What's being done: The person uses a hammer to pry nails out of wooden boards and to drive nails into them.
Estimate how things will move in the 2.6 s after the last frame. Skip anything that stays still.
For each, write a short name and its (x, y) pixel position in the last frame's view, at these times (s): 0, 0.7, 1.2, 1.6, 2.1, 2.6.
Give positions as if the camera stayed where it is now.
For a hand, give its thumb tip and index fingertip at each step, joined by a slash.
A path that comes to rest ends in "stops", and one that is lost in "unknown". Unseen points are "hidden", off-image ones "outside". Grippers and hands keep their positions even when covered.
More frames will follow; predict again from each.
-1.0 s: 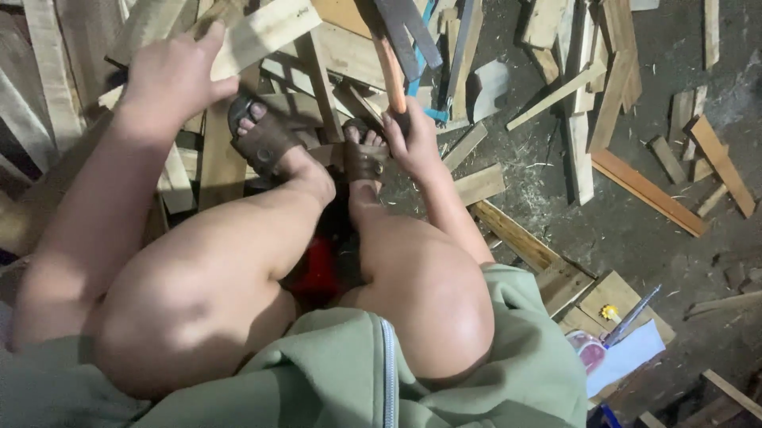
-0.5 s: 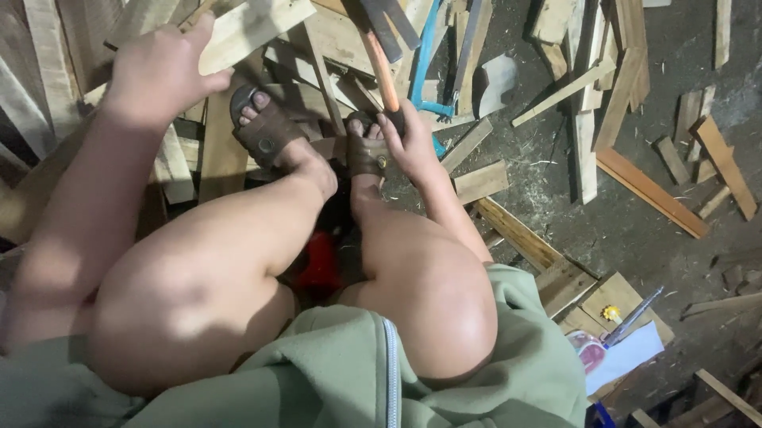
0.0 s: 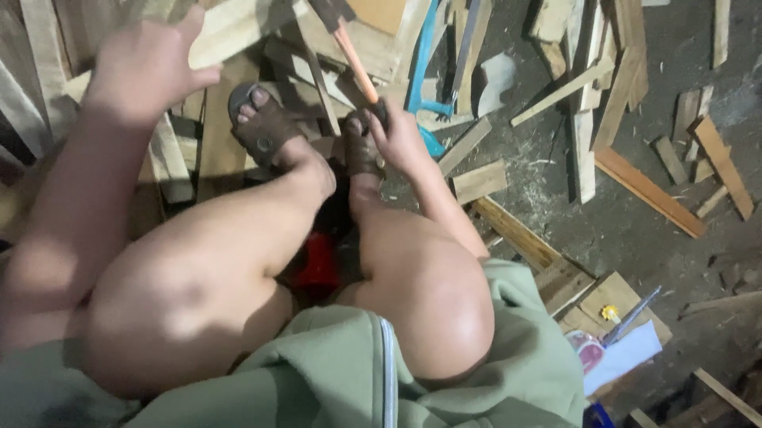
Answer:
claw hammer with orange and black handle: (356, 65) (382, 78) (373, 84) (412, 64) (392, 58) (403, 67)
wide pale wooden board: (218, 33) (225, 36) (231, 37) (229, 37) (225, 37) (226, 54)
narrow brown wooden slat: (318, 76) (318, 76) (318, 76) (318, 76) (318, 76) (334, 64)
left hand: (221, 80)/(196, 30) (225, 77)/(200, 18) (232, 75)/(209, 11) (231, 77)/(206, 21) (218, 79)/(195, 19) (224, 94)/(204, 35)
right hand: (370, 118)/(376, 118) (380, 120)/(382, 116) (377, 121)/(378, 109) (402, 97)/(410, 104) (398, 92)/(423, 78) (346, 114)/(376, 56)

